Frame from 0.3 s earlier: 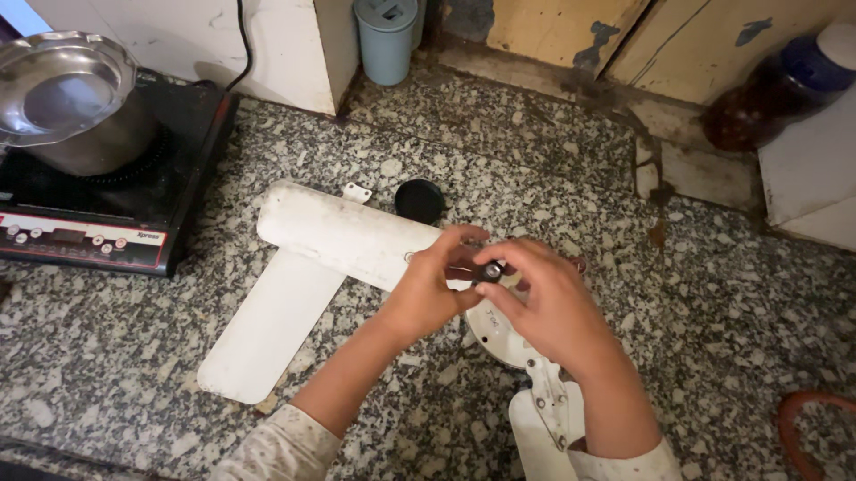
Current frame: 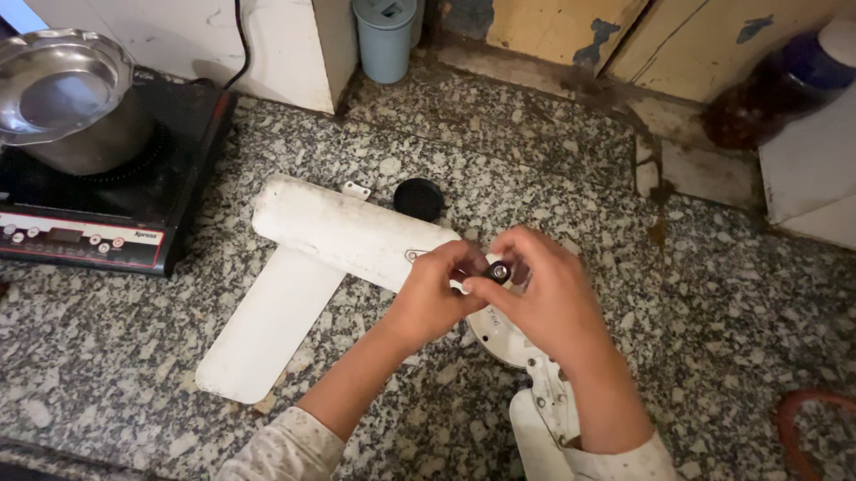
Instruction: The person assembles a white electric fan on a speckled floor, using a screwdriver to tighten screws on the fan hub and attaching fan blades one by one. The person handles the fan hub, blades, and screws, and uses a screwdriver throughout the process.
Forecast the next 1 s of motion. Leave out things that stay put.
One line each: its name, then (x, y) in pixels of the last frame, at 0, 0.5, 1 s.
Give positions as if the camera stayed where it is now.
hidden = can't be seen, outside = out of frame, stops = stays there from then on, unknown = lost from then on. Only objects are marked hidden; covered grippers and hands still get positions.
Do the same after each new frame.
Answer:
dark-handled screwdriver: (496, 273) (477, 269) (483, 275)

